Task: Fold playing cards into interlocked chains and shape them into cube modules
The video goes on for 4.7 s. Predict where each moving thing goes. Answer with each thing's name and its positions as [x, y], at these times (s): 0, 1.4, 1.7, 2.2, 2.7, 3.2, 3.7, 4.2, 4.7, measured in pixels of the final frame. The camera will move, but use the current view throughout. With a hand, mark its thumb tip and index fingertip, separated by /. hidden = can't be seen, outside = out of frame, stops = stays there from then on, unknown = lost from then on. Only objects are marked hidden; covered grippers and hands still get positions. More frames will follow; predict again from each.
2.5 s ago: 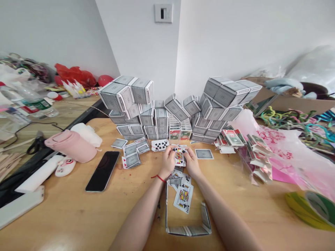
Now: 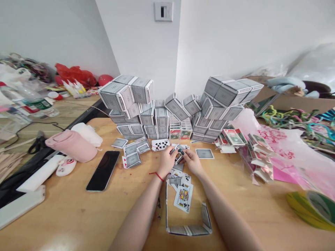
left hand: [178, 151]/[179, 151] [179, 151]/[176, 146] [179, 151]/[178, 149] [180, 154]/[180, 152] [177, 152]/[175, 152] [173, 148]/[175, 148] [172, 146]/[177, 147] [175, 150]/[177, 149] [175, 150]/[177, 149]
right hand: [181, 153]/[179, 154] [185, 150]/[187, 152] [186, 150]/[187, 152] [184, 151]/[185, 153] [185, 151]/[185, 148] [180, 154]/[182, 157] [183, 152]/[184, 152] [183, 151]/[185, 152] [184, 151]/[184, 149]

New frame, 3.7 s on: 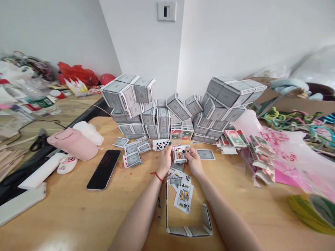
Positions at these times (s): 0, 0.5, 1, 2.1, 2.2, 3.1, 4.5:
left hand: [173, 146]/[178, 147] [176, 150]/[178, 149] [176, 150]/[178, 149] [175, 151]/[180, 155] [175, 151]/[179, 152] [182, 154]/[180, 154] [180, 152]/[179, 150]
right hand: [183, 152]/[184, 152] [184, 151]/[186, 152] [184, 151]/[184, 149] [182, 158]/[180, 157] [181, 157]/[181, 156] [180, 156]/[183, 157] [176, 157]/[177, 164]

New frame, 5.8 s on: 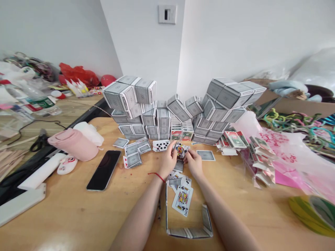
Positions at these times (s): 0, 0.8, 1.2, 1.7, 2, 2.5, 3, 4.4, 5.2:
folded face playing cards: [180, 150] [181, 153] [180, 155] [180, 154] [182, 150] [184, 149] [184, 151] [183, 153] [184, 155]
left hand: [176, 151]/[177, 143] [179, 153]/[181, 144] [178, 153]/[180, 149] [175, 153]/[178, 149] [171, 149]/[170, 146] [177, 155]/[177, 152] [180, 159]/[179, 160] [179, 159]/[181, 161] [181, 160]/[186, 159]
right hand: [185, 152]/[185, 154] [184, 155]/[180, 154] [184, 156]/[181, 157] [182, 155]/[182, 156] [190, 149]/[188, 150] [191, 149]/[186, 147] [188, 151]/[185, 147] [184, 154]/[184, 150] [185, 155]/[185, 152]

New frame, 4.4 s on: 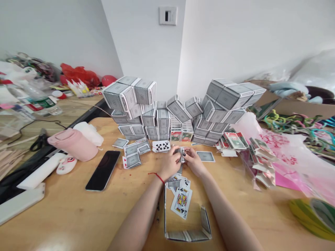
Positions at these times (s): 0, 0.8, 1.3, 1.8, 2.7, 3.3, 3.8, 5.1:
left hand: [179, 160]/[180, 162] [181, 161]/[186, 160] [182, 162]/[183, 164] [179, 152]/[179, 155] [184, 161]/[182, 149] [185, 164]/[183, 150] [186, 163]/[183, 149] [178, 159]/[180, 148]
right hand: [184, 155]/[184, 150] [185, 156]/[185, 152] [184, 155]/[187, 150] [183, 158]/[191, 143] [188, 154]/[187, 145] [188, 157]/[186, 146] [190, 153]/[185, 145] [183, 158]/[181, 149]

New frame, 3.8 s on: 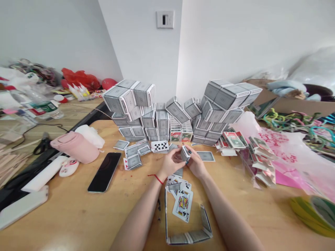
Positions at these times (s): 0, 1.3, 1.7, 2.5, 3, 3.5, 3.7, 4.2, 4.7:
folded face playing cards: [185, 154] [181, 152] [180, 152] [181, 154] [187, 148] [183, 153] [182, 153] [182, 151] [190, 147]
left hand: [186, 163]/[183, 149] [178, 159]/[180, 148] [178, 159]/[180, 148] [184, 159]/[181, 152] [167, 148]/[168, 146] [169, 151]/[170, 144] [167, 151]/[167, 143] [166, 148]/[168, 144] [165, 148]/[167, 145]
right hand: [190, 153]/[185, 145] [183, 158]/[181, 150] [182, 159]/[180, 152] [185, 154]/[184, 156] [191, 150]/[189, 148] [185, 155]/[186, 148] [178, 160]/[179, 153] [188, 155]/[182, 154] [189, 151]/[187, 153]

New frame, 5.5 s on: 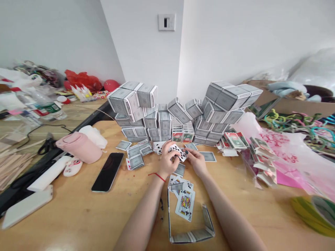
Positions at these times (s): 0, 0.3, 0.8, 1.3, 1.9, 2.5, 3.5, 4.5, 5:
left hand: [177, 156]/[180, 158] [178, 159]/[183, 162] [177, 153]/[178, 150] [176, 150]/[176, 149] [177, 153]/[174, 158] [176, 152]/[173, 158] [176, 153]/[173, 159] [177, 153]/[177, 159] [180, 154]/[182, 157]
right hand: [188, 153]/[185, 149] [186, 156]/[186, 147] [187, 155]/[188, 151] [186, 153]/[185, 153] [186, 153]/[190, 157] [186, 153]/[186, 154] stops

